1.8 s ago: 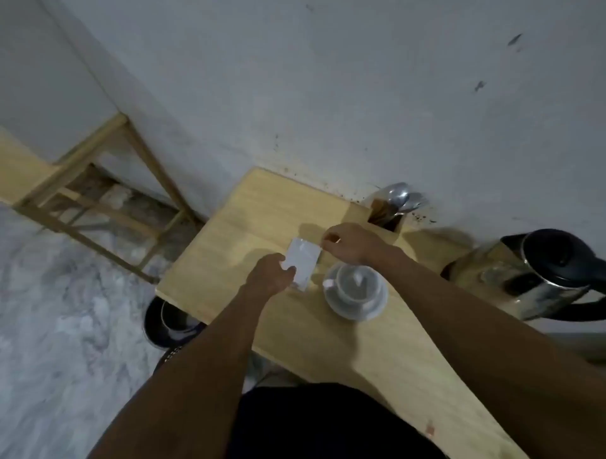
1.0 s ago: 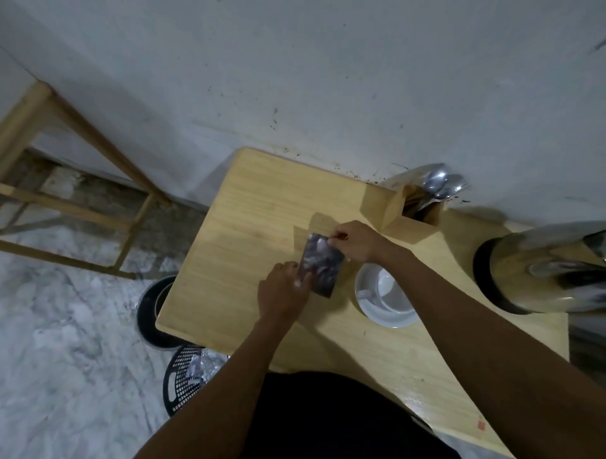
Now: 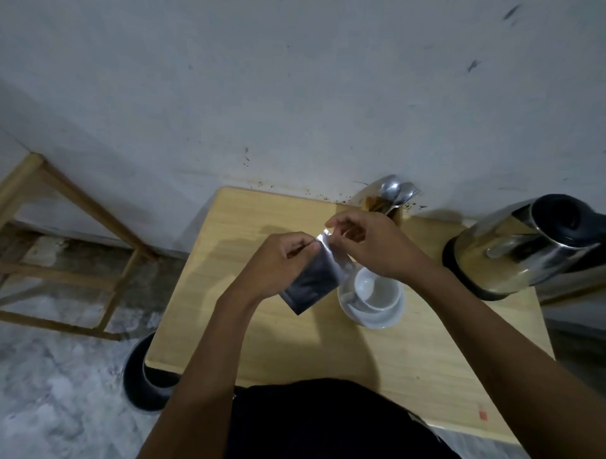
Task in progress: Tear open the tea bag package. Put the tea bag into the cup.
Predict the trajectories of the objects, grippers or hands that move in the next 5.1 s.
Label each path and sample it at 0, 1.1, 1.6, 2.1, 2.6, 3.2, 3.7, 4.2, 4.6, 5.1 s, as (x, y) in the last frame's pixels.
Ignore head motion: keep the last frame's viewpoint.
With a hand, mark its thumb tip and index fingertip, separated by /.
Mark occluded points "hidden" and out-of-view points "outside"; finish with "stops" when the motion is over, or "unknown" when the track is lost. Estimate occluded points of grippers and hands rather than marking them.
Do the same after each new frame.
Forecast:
silver foil tea sachet: (315, 274) (316, 272) (307, 271) (317, 275) (316, 269) (318, 273) (328, 269) (321, 261) (277, 247) (277, 264)
narrow foil sachet strip: hidden hidden hidden hidden hidden hidden hidden (347, 237) (369, 254) (323, 275)
left hand: (317, 243)/(323, 254) (314, 227)/(327, 237) (319, 236)/(329, 243) (315, 225)/(331, 237) (321, 225)/(333, 236) (319, 232)/(335, 245) (327, 230)/(340, 233) (316, 226)/(328, 237) (268, 215)/(276, 239) (268, 236)/(279, 241)
right hand: (331, 235)/(325, 230) (325, 228)/(325, 229) (326, 244)/(326, 240) (338, 230)/(342, 236) (335, 234)/(339, 234) (344, 231)/(340, 237) (346, 234)/(346, 239) (368, 242)/(366, 245) (382, 247)/(386, 240) (309, 255)/(307, 253)

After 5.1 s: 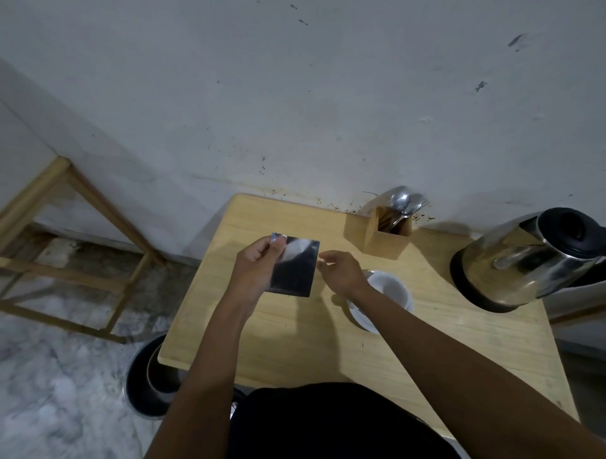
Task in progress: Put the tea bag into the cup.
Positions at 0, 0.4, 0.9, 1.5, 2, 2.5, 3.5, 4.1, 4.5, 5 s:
silver foil tea sachet: (292, 265) (312, 264) (397, 278) (430, 304) (409, 291) (399, 287) (396, 284) (397, 285) (393, 283) (393, 281)
narrow foil sachet strip: (333, 280) (306, 292) stops
left hand: (284, 237)/(294, 244) (302, 239)/(312, 244) (384, 264)/(388, 264) (367, 309)/(365, 296) (354, 298)/(363, 296) (373, 283)/(376, 270) (370, 280)/(372, 282) (378, 275)/(382, 280) stops
right hand: (320, 261)/(317, 259) (330, 273)/(325, 270) (407, 301)/(405, 291) (444, 316)/(444, 317) (430, 289)/(425, 277) (420, 282)/(407, 272) (429, 282)/(425, 280) (429, 280)/(425, 278) (416, 286)/(416, 283) (417, 281)/(416, 277)

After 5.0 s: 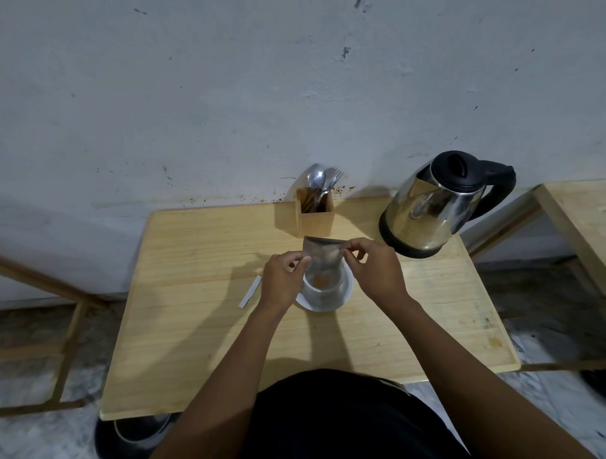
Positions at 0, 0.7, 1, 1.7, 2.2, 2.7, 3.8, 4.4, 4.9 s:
left hand: (308, 257)/(312, 259) (312, 256)/(314, 256) (317, 259)/(317, 264) (314, 253)/(309, 257) (317, 251)/(321, 247) (318, 252)/(320, 251) (313, 250)/(313, 250) (317, 256)/(318, 256) (299, 246)/(304, 255)
right hand: (343, 252)/(342, 249) (345, 251)/(344, 249) (343, 253)/(343, 252) (335, 258)/(333, 248) (339, 256)/(332, 252) (337, 252)/(339, 232) (339, 253)/(338, 252) (338, 257)/(343, 263) (324, 261)/(323, 266)

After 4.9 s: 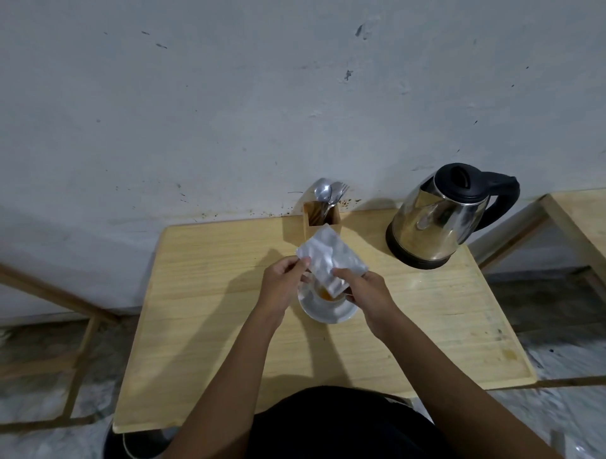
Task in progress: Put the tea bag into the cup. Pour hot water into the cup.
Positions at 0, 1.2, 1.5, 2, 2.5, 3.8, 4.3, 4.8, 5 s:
silver foil tea sachet: (330, 260) (272, 302) stops
steel electric kettle with black handle: (438, 216) (438, 216) (438, 216) (438, 216) (438, 216) (443, 216) (437, 214) (421, 246) (414, 255)
left hand: (307, 258)/(312, 266) (275, 307)/(265, 303) (281, 297)/(270, 291) (313, 282)/(314, 289) (311, 282)/(313, 289) (310, 280)/(315, 299) (313, 281)/(318, 294) (312, 284)/(315, 287) (310, 286)/(315, 288)
right hand: (332, 272)/(331, 278) (320, 296)/(341, 266) (323, 291)/(342, 263) (422, 242)/(418, 239) (512, 184)/(515, 176) (482, 170)/(510, 191) (458, 159)/(489, 179) (397, 199)/(439, 197) (385, 216)/(417, 210)

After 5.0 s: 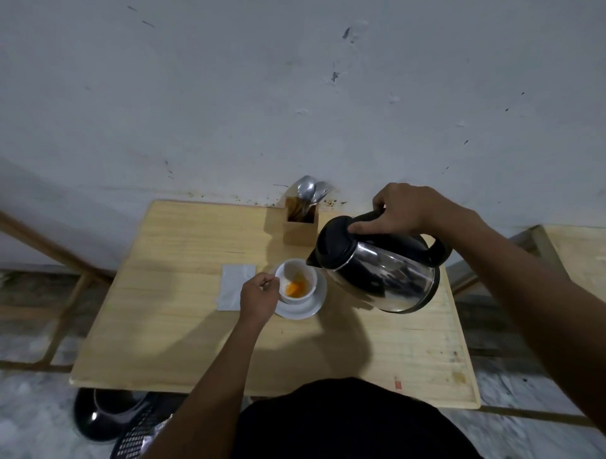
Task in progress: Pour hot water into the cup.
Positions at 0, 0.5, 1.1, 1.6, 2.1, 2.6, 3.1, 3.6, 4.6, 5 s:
steel electric kettle with black handle: (377, 266) (376, 273) (386, 266) (390, 265) (389, 264) (389, 265) (391, 263) (390, 262) (401, 245) (416, 231)
right hand: (347, 224)/(384, 223) (327, 242)/(367, 228) (336, 235)/(376, 216) (339, 234)/(378, 216) (338, 235)/(377, 214) (338, 236)/(377, 216) (339, 233)/(380, 215) (341, 232)/(384, 216) (442, 201)/(458, 229) (467, 192)/(472, 220)

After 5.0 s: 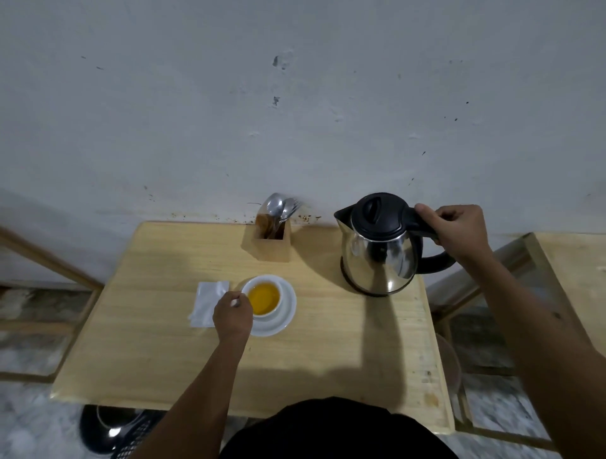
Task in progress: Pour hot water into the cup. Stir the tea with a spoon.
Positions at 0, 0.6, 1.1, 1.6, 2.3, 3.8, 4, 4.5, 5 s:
metal spoon: hidden hidden hidden hidden (281, 214) (276, 293) (274, 300) (262, 304) (259, 304)
right hand: (416, 204)/(425, 233) (425, 203)/(432, 229) (442, 200)/(446, 227) (367, 223)/(368, 214) (265, 219)/(281, 231) (285, 300)/(282, 293) (284, 304)/(287, 295) (269, 299)/(272, 298) (267, 291)/(275, 288)

